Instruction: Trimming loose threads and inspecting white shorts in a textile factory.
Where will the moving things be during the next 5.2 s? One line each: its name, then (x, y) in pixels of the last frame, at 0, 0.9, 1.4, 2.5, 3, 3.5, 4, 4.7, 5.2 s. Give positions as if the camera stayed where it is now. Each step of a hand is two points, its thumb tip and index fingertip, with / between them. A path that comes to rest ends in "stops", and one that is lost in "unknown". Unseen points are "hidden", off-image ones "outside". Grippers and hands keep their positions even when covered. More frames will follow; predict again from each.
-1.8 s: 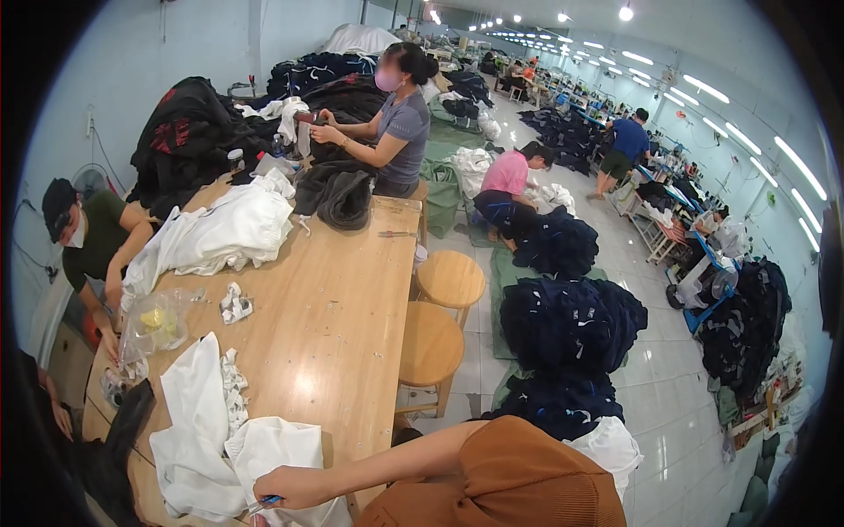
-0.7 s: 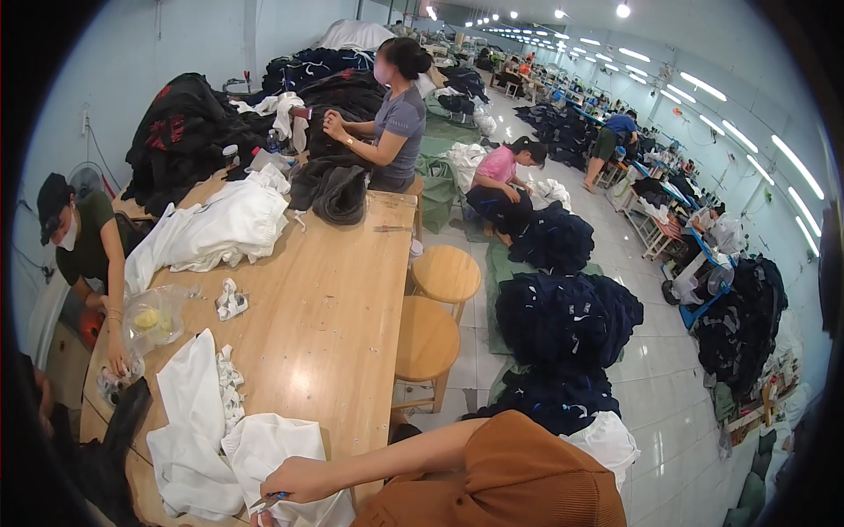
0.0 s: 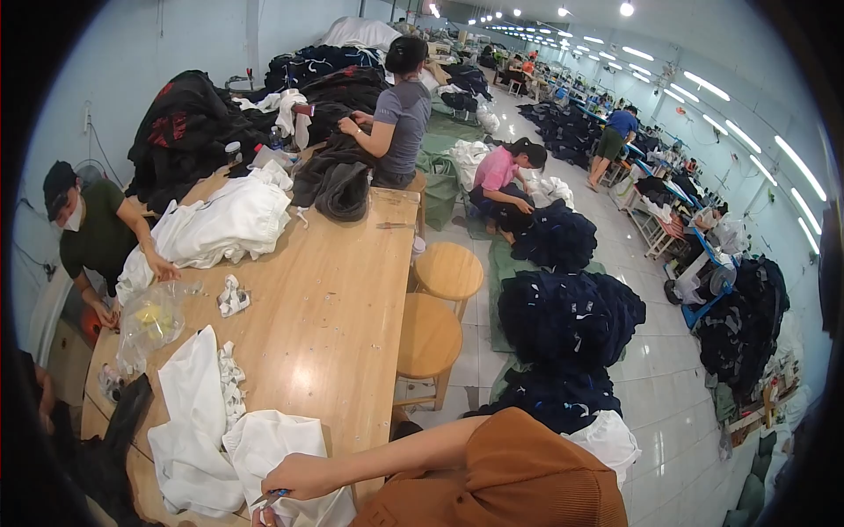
white shorts: (280, 445) (252, 495) (249, 516) (251, 516) (258, 515) (252, 511) (251, 510) (251, 510) (253, 501)
blue thread snips: (272, 495) (296, 469) (299, 486) (317, 497) (297, 471) (309, 483) (305, 489) (309, 488) (319, 507)
left hand: (269, 509)/(271, 509) (270, 512)/(286, 507) (267, 522)/(284, 516) (273, 513)/(292, 509) (272, 515)/(291, 510) (276, 516)/(290, 511) (273, 518)/(291, 512) (277, 520)/(295, 516) (288, 521)/(303, 516)
right hand: (283, 496)/(274, 493) (296, 492)/(274, 477) (295, 501)/(282, 488) (296, 505)/(281, 504) (289, 495)/(277, 482) (304, 503)/(291, 488) (301, 506)/(290, 491) (306, 504)/(297, 491) (304, 512)/(285, 514)

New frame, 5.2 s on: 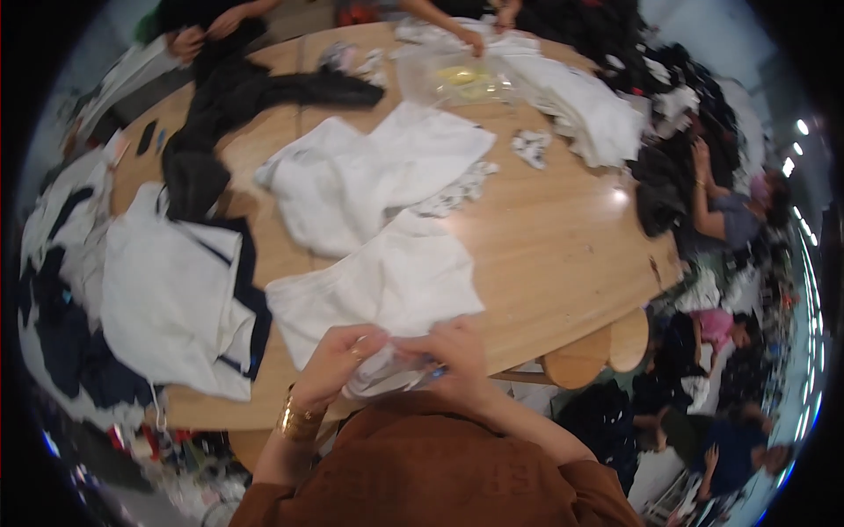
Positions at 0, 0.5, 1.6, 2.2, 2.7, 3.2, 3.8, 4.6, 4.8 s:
white shorts: (382, 292) (388, 294) (472, 278) (485, 299) (500, 287) (495, 273) (427, 280) (470, 279) (466, 273)
blue thread snips: (429, 370) (467, 332) (503, 274) (503, 274) (503, 274) (503, 274) (503, 274) (509, 298) (528, 300)
left hand: (384, 343)/(397, 352) (392, 327)/(402, 336) (492, 321)/(473, 317) (448, 335)/(453, 321) (429, 328)/(443, 310) (514, 324)/(512, 290) (329, 272)/(348, 254) (448, 294)/(455, 286) (462, 295)/(468, 290)
right hand: (410, 357)/(401, 343) (445, 333)/(442, 304) (472, 296)/(470, 276) (545, 288)/(541, 301) (563, 263)/(559, 272) (536, 281)/(533, 298) (504, 280)/(508, 270) (503, 293)/(504, 292) (524, 290)/(520, 297)

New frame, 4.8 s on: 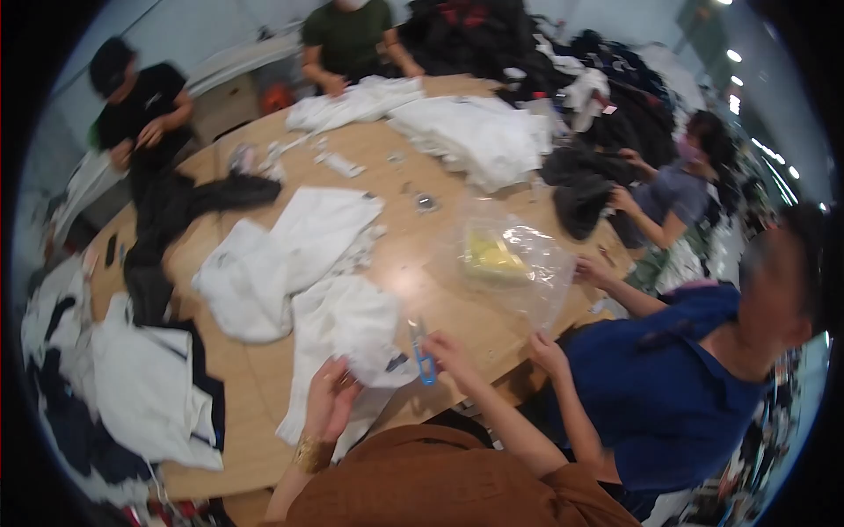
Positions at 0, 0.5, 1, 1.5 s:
white shorts: (343, 343) (320, 344) stops
blue thread snips: (422, 353) (398, 397) stops
left hand: (342, 363)/(349, 357) (356, 369)/(365, 364) stops
right hand: (426, 342)/(426, 349) (407, 385)/(403, 378) stops

